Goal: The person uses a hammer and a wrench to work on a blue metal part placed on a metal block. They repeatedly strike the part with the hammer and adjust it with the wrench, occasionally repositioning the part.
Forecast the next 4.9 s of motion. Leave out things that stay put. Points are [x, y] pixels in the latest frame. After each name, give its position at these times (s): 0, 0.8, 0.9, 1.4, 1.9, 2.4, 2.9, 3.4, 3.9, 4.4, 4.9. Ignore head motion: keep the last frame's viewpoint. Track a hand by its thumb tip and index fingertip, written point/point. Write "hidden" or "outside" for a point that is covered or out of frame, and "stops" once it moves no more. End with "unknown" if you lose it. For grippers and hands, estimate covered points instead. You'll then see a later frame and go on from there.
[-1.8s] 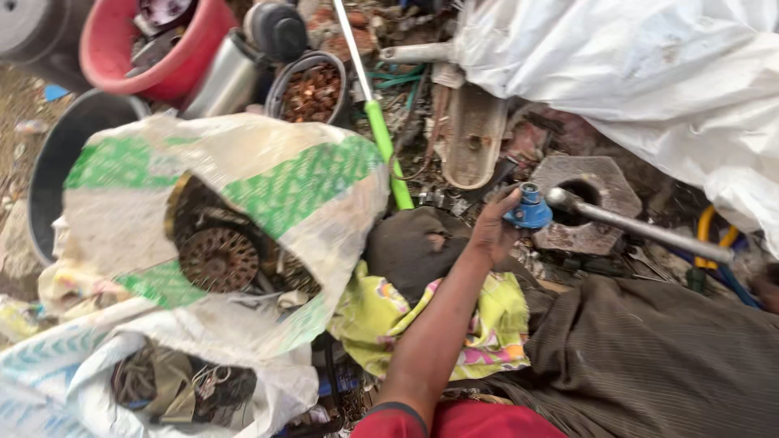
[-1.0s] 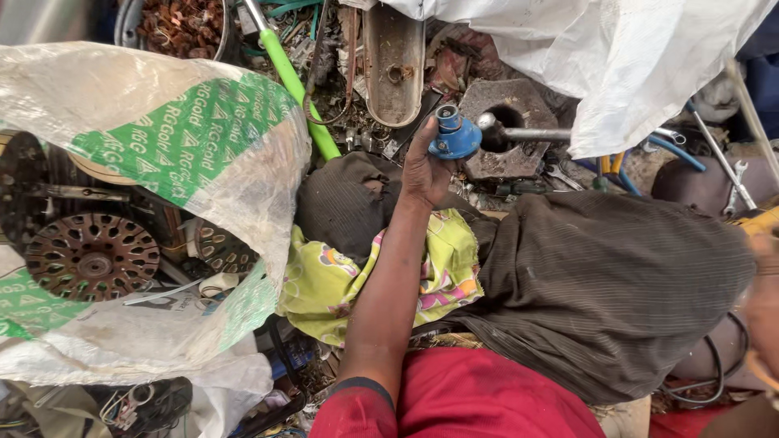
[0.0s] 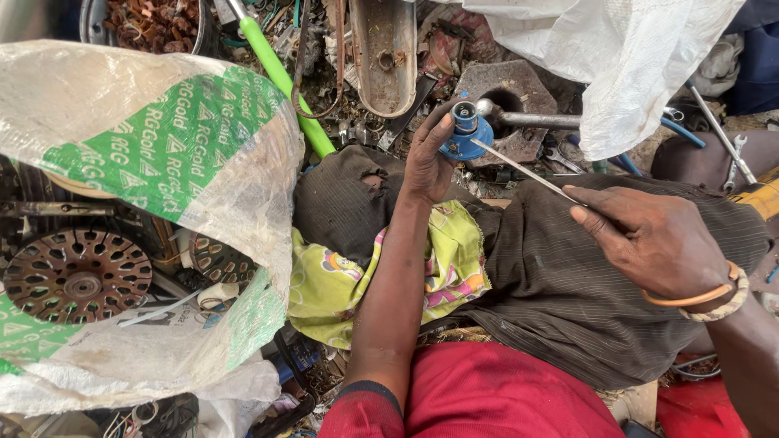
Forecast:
blue gas regulator body: [465, 133] [470, 134] [470, 136] [475, 138] [459, 124] [465, 132] [467, 141] [480, 148] [476, 132] [477, 153] [477, 134]
long screwdriver: [560, 192] [565, 187] [571, 187] [576, 183] [519, 170] [528, 163] [507, 164] [509, 111] [120, 198] [482, 135] [732, 91]
left hand: [445, 122]/[458, 103] [451, 125]/[465, 106] [455, 126]/[468, 107] [460, 130]/[474, 111] [438, 117]/[445, 100] [464, 130]/[459, 107] [466, 136]/[462, 112] [489, 151]/[479, 112] [450, 116]/[459, 108] [456, 138]/[463, 117] [455, 119]/[459, 121]
right hand: [577, 218]/[573, 191] [583, 214]/[577, 184] [587, 210]/[582, 184] [594, 204]/[589, 187] [531, 200]/[525, 172] [559, 197]/[552, 169] [514, 189]/[517, 162] [495, 158]/[511, 141] [230, 262]/[191, 201] [532, 174]/[541, 149] [522, 172]/[546, 83]

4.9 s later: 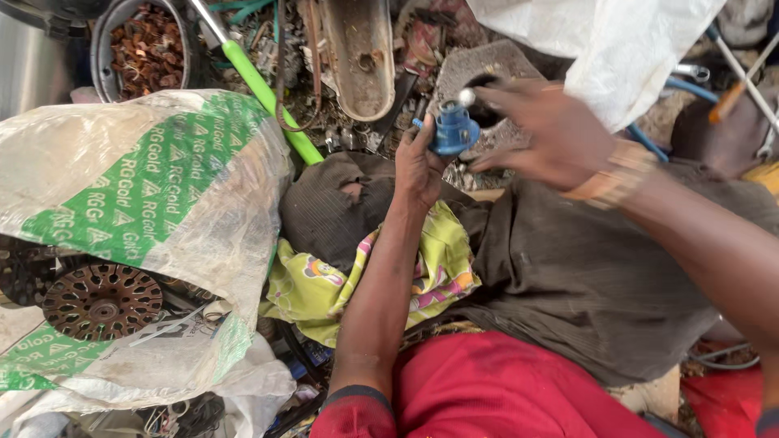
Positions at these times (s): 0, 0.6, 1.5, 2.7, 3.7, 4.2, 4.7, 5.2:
blue gas regulator body: [450, 130] [449, 112] [438, 119] [441, 119] [424, 103] [426, 102] stops
metal hammer: [477, 97] [472, 89] [501, 70] [506, 89] [554, 90] [611, 34] stops
round blue regulator cap: hidden hidden hidden hidden hidden hidden [531, 83] [503, 132]
left hand: [424, 119]/[432, 119] [434, 83]/[436, 93] [410, 86]/[416, 107] [410, 90]/[414, 104] [393, 86]/[410, 91] [396, 88]/[398, 92] [400, 86]/[399, 90] [399, 82]/[407, 86]
right hand: [483, 172]/[496, 78] [453, 126]/[466, 85] [481, 96]/[502, 83] [482, 98]/[503, 84] [526, 57]/[527, 74] [486, 120]/[496, 115] [510, 61]/[514, 61] [474, 131]/[483, 121]

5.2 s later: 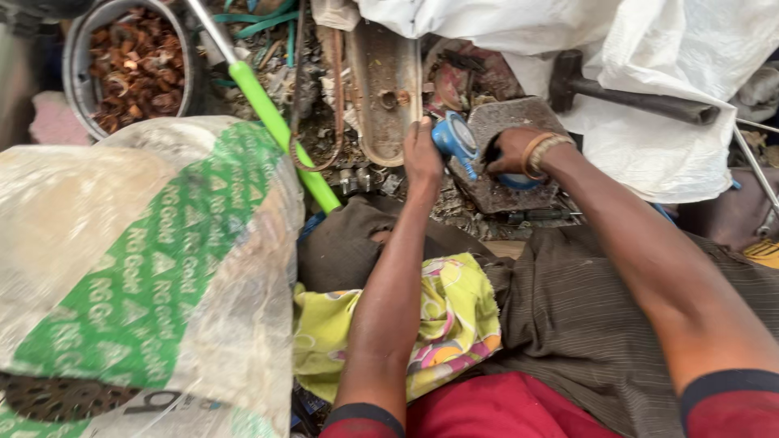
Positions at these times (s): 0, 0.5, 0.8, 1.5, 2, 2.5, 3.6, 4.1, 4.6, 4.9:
blue gas regulator body: [452, 139] [458, 130] [461, 129] [450, 123] [451, 127] [450, 125] [433, 109] [456, 119] [443, 108] [451, 147]
round blue regulator cap: [520, 178] [527, 174] [522, 175] [558, 172] [530, 182] [535, 180] [377, 242] [556, 193] hidden hidden
black and silver diaphragm disc: [463, 133] [478, 122] [475, 118] [470, 108] [474, 122] [472, 121] hidden hidden hidden [470, 131]
left hand: [424, 117]/[427, 117] [425, 109]/[431, 111] [428, 107]/[438, 119] [411, 112]/[424, 114] [413, 113]/[427, 118] [411, 111]/[422, 113] [410, 121]/[424, 120] [416, 117]/[429, 119] [423, 112]/[436, 110] [424, 114]/[442, 124]
right hand: [491, 174]/[498, 161] [496, 181]/[512, 162] [491, 180]/[510, 162] [526, 175]/[529, 147] [502, 183]/[504, 164] [506, 179]/[505, 151] [346, 240]/[351, 207] [522, 178]/[516, 160] [309, 216]/[301, 157] [535, 137]/[536, 129]

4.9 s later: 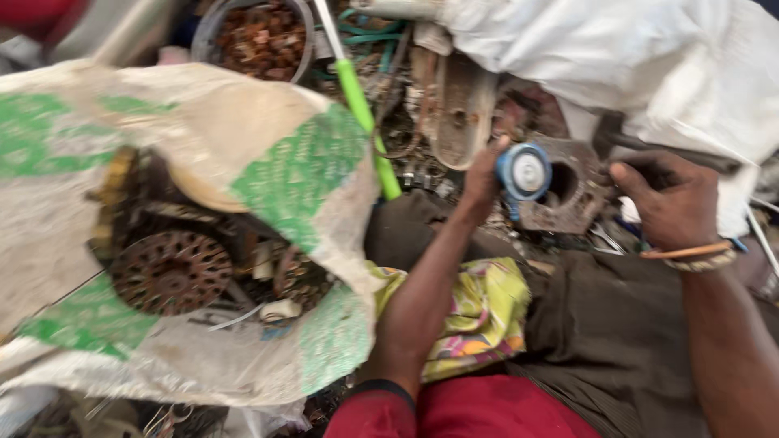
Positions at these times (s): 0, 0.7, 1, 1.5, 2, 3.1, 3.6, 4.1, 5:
blue gas regulator body: [521, 174] [589, 225] [591, 227] [578, 243] [542, 213] [594, 212] [427, 44] hidden hidden
black and silver diaphragm disc: [527, 172] [567, 220] [573, 221] [604, 202] [661, 184] [262, 295] stops
large plain white sack: [621, 61] [621, 61] [621, 61] [621, 61] [621, 61] [621, 61] [621, 61] [621, 61] [722, 156]
left hand: [506, 140]/[515, 154] [594, 167]/[603, 194] [594, 172]/[597, 196] [590, 191]/[581, 212] [529, 173]/[534, 195] [458, 168]/[493, 179] [429, 150]/[464, 161] [436, 146]/[471, 161] [527, 187]/[516, 200]
right hand: [617, 166]/[617, 162] [632, 225]/[642, 204] [642, 231]/[655, 208] [663, 212]/[677, 194] [735, 221]/[720, 206] [635, 201]/[563, 181] [449, 51]/[444, 35] [556, 152]/[567, 134] [728, 195]/[748, 181]

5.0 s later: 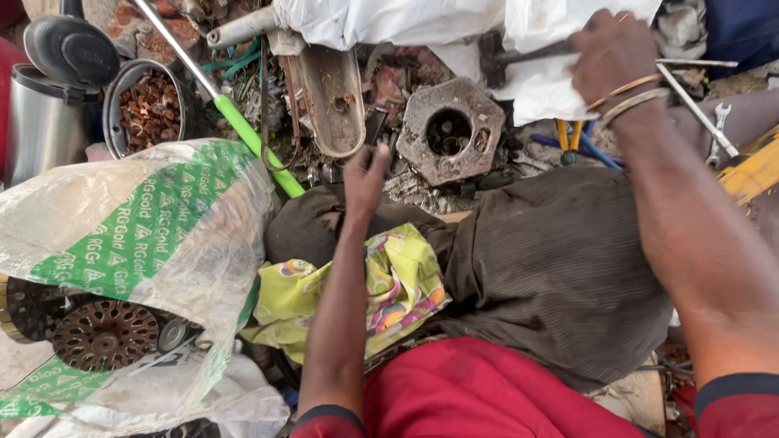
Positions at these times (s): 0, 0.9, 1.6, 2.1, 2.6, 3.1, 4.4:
metal hammer: [536, 52] [536, 52] [528, 104] [512, 116] stops
white pipe with rusty bracket: [246, 27] [246, 27] [246, 27] [246, 27] [246, 27] [246, 27] [323, 36]
large plain white sack: [536, 30] [561, 40] [579, 71] [566, 55] [530, 12] outside outside
left hand: [377, 145]/[381, 160] [345, 137]/[354, 147] [350, 139]/[358, 149] [355, 139]/[364, 147] [343, 91]/[342, 95] outside [284, 76]/[265, 49]
right hand: [579, 62]/[591, 39] [587, 73]/[595, 42] [545, 123]/[560, 124] [595, 70]/[630, 34] [522, 41]/outside [470, 57]/[477, 36] [468, 67]/[475, 47]

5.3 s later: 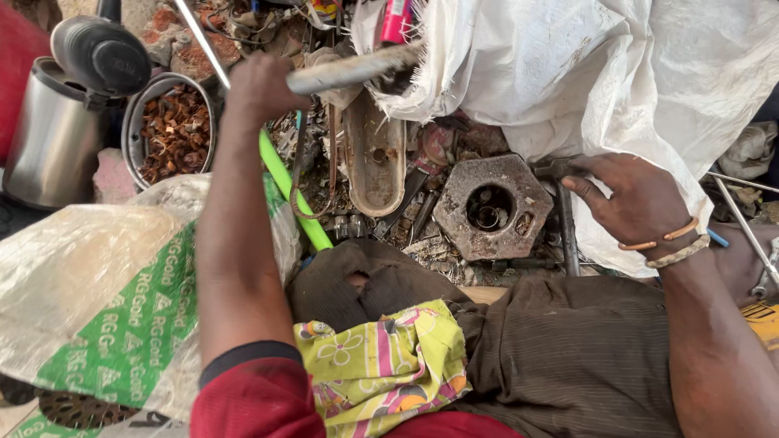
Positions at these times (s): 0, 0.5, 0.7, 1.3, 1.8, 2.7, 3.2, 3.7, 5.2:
white pipe with rusty bracket: [359, 68] [380, 80] [394, 80] [402, 80] [388, 73] [387, 70] [349, 75] [433, 133] [454, 205]
large plain white sack: [590, 73] [590, 73] [590, 73] [607, 64] [607, 76] [580, 87] [585, 93] [594, 102] [594, 102]
left hand: [307, 106]/[290, 87] [380, 129]/[358, 123] [405, 137]/[386, 143] [406, 150]/[383, 147] [400, 137]/[382, 141] [408, 135]/[392, 140] [393, 127]/[393, 132] [408, 200]/[419, 206] [398, 232]/[399, 197]
right hand: [566, 183]/[576, 167] [568, 180]/[572, 163] [571, 182]/[579, 163] [460, 16]/[491, 47] [509, 19]/[524, 37] outside unknown

